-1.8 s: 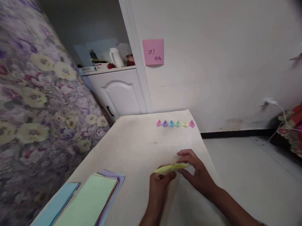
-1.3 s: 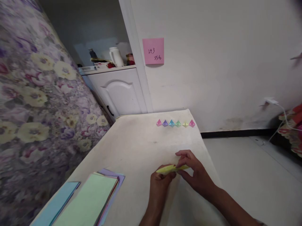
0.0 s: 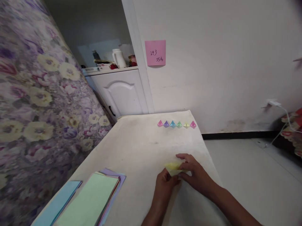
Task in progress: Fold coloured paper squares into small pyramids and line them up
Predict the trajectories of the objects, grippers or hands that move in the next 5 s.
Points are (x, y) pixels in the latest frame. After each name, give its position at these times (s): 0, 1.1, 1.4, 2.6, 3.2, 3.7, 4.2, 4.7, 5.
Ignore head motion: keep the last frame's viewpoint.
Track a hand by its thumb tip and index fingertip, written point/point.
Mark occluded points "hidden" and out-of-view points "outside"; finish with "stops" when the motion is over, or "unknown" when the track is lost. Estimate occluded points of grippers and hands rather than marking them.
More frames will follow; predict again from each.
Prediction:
yellow folded paper: (174, 168) (179, 165) (178, 163) (179, 171) (176, 174) (173, 171) stops
left hand: (180, 176)/(180, 169) (174, 169)/(180, 168) (175, 170)/(177, 167) (171, 168)/(177, 176) (175, 174)/(179, 175) (173, 171)/(176, 172) (177, 172)/(180, 172) (177, 172)/(178, 169) (177, 172)/(178, 167)
right hand: (183, 174)/(179, 174) (182, 173)/(176, 169) (182, 172)/(176, 161) (181, 166)/(181, 162) (183, 163)/(182, 159) (178, 171)/(176, 162) (181, 168)/(179, 158) (182, 168)/(181, 170) (182, 168)/(181, 169)

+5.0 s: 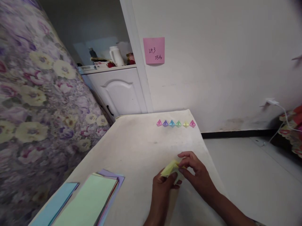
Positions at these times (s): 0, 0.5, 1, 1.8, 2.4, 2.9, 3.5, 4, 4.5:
yellow folded paper: (171, 169) (171, 170) (171, 168) (176, 173) (174, 172) (173, 172) (174, 171) stops
left hand: (177, 173)/(177, 167) (176, 173)/(177, 170) (177, 173)/(178, 168) (173, 172)/(176, 178) (166, 172)/(173, 176) (170, 170)/(174, 177) (174, 173)/(175, 175) (174, 173)/(174, 178) (176, 175)/(177, 175)
right hand: (182, 168)/(180, 169) (183, 169)/(179, 166) (181, 171)/(179, 170) (179, 169)/(177, 170) (185, 175)/(178, 176) (184, 173)/(179, 172) (177, 173)/(176, 166) stops

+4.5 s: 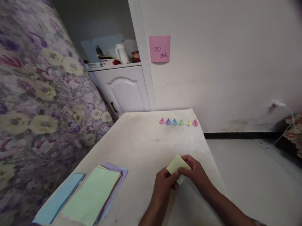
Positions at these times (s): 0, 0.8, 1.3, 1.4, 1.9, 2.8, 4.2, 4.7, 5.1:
yellow folded paper: (178, 168) (181, 173) (182, 175) (182, 175) (182, 171) (176, 169) (176, 169) (175, 169) (174, 169)
left hand: (178, 171)/(179, 171) (179, 173)/(182, 171) (180, 175)/(175, 166) (181, 176)/(177, 166) (177, 174)/(175, 173) (176, 172)/(173, 174) (180, 174)/(179, 173) (178, 172)/(178, 168) (177, 174)/(177, 170)
right hand: (179, 169)/(179, 163) (181, 163)/(181, 165) (181, 169)/(178, 163) (181, 170)/(177, 164) (183, 163)/(180, 162) (180, 173)/(177, 170) (180, 170)/(180, 172) (183, 169)/(179, 167) (183, 169)/(178, 169)

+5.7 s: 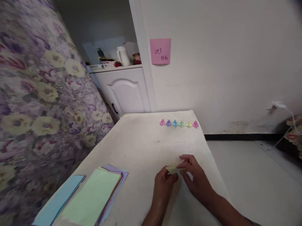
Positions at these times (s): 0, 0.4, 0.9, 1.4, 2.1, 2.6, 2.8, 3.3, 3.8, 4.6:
yellow folded paper: (174, 170) (174, 170) (176, 171) (176, 169) (177, 168) (179, 167) (178, 166) (178, 166) (181, 170) (176, 168)
left hand: (178, 175)/(177, 174) (177, 176)/(176, 176) (178, 175)/(178, 176) (179, 173)/(179, 169) (172, 168)/(177, 167) (175, 169)/(178, 166) (176, 170)/(177, 166) (176, 170)/(176, 171) (184, 177)/(183, 182) (175, 168)/(177, 173)
right hand: (184, 172)/(178, 170) (184, 171)/(178, 171) (184, 173)/(179, 171) (182, 174)/(177, 171) (180, 174)/(175, 169) (179, 173)/(177, 173) (180, 174)/(178, 173) (181, 171)/(181, 157) (183, 166)/(182, 159) (179, 172)/(179, 166)

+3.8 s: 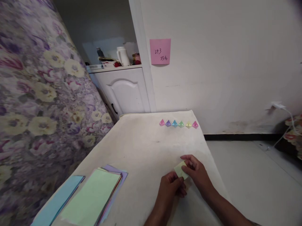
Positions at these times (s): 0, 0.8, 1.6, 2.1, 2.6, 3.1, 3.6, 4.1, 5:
yellow folded paper: (181, 170) (176, 168) (174, 167) (176, 170) (174, 170) stops
left hand: (184, 178)/(182, 182) (174, 168)/(176, 173) (177, 169)/(178, 173) (180, 171)/(181, 176) (176, 173)/(178, 175) (169, 167)/(175, 173) (171, 167)/(175, 172) (174, 169)/(177, 172) (176, 172)/(176, 175)
right hand: (182, 166)/(182, 159) (179, 172)/(178, 167) (179, 170)/(179, 164) (179, 170)/(178, 169) (179, 173)/(176, 174) (180, 173)/(174, 173) (179, 174)/(178, 166) (178, 173)/(180, 168) (177, 178)/(181, 178)

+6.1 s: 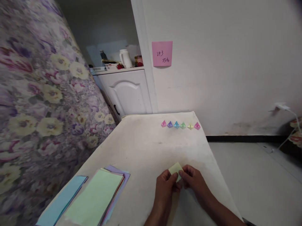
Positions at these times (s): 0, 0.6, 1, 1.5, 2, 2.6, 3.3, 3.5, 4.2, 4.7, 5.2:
yellow folded paper: (176, 171) (182, 176) (181, 176) (179, 176) (177, 172) (177, 172) stops
right hand: (179, 170)/(182, 176) (183, 169)/(183, 171) (180, 172)/(180, 175) (179, 176)/(181, 178) (179, 174)/(182, 179) (183, 174)/(182, 173) (181, 176)/(179, 178) (180, 176)/(179, 179) (180, 175)/(185, 182) (180, 174)/(182, 175) (180, 172)/(184, 175)

